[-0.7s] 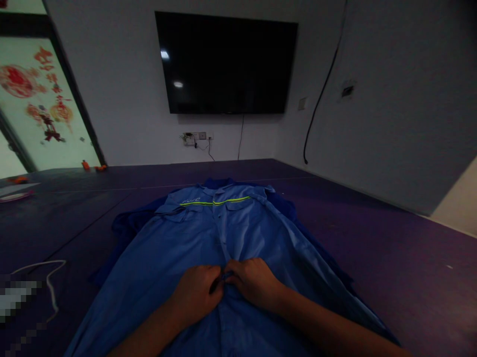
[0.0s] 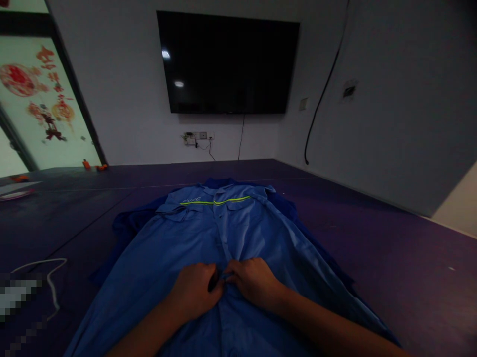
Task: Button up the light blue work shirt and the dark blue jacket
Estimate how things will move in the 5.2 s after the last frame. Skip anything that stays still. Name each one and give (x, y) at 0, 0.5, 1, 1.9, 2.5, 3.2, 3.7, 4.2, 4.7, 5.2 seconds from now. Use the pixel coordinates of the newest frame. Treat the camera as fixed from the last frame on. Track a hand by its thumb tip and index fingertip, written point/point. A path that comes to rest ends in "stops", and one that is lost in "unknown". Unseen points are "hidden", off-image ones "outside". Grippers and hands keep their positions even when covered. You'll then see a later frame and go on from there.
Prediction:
left hand: (220, 281)/(215, 287) (221, 282)/(217, 293) (222, 282)/(218, 294) (222, 277)/(218, 290) (240, 327)/(222, 322) (229, 292)/(212, 293) (230, 286)/(214, 297) (230, 287)/(214, 299) (231, 287)/(215, 296) (231, 297)/(212, 307)
right hand: (229, 278)/(227, 274) (229, 278)/(225, 273) (229, 277)/(226, 273) (230, 274)/(230, 273) (239, 260)/(234, 255) (227, 276)/(235, 284) (222, 301)/(226, 302) (220, 305)/(226, 309) (221, 305)/(221, 307) (222, 307)/(227, 318)

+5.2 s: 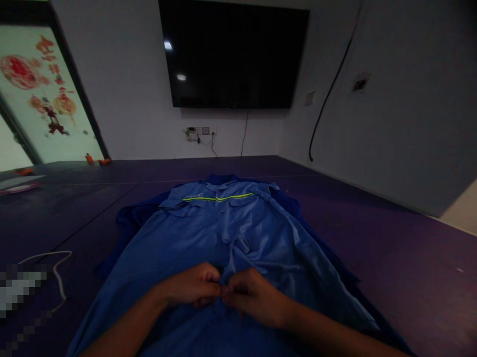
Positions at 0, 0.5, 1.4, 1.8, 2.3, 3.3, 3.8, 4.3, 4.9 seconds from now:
left hand: (234, 293)/(215, 302) (227, 288)/(211, 296) (230, 295)/(214, 299) (229, 279)/(212, 285) (228, 291)/(217, 296) (227, 309)/(215, 306) (224, 308)/(214, 306) (222, 306)/(214, 304) (221, 304)/(212, 302)
right hand: (225, 302)/(229, 313) (230, 303)/(235, 314) (234, 298)/(236, 306) (233, 295)/(236, 306) (234, 297)/(237, 307) (237, 296)/(238, 315) (239, 305)/(230, 295) (232, 301)/(235, 297) (236, 300)/(237, 297)

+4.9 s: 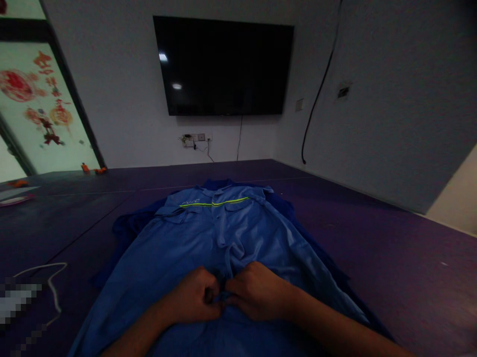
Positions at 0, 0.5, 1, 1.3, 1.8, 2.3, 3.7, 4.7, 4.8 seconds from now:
left hand: (218, 310)/(209, 308) (216, 310)/(209, 309) (217, 309)/(210, 307) (218, 306)/(209, 305) outside (208, 253)/(210, 249) (212, 209)/(213, 208) stops
right hand: (233, 304)/(234, 301) (231, 306)/(235, 302) (232, 306)/(234, 304) (232, 309)/(234, 307) (241, 305)/(248, 323) (241, 253)/(231, 239) (220, 209)/(219, 206) stops

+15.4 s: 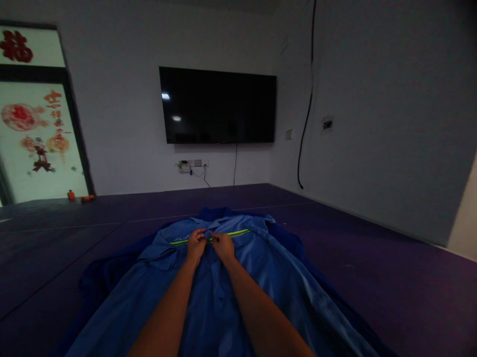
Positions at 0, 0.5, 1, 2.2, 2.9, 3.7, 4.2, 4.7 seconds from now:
light blue work shirt: (215, 285) (214, 285) (215, 285) (214, 293) (214, 294) (217, 300) stops
left hand: (208, 240)/(206, 231) (209, 240)/(207, 230) (207, 239)/(206, 233) (207, 248)/(210, 239) (206, 267)/(210, 249) (209, 265)/(213, 261) (207, 259)/(211, 259) (206, 258)/(210, 259)
right hand: (214, 240)/(209, 234) (212, 240)/(210, 234) (214, 238)/(211, 235) (213, 256)/(206, 251) (206, 258)/(214, 265) (217, 253)/(217, 262) (217, 254)/(214, 260) (216, 253)/(212, 260)

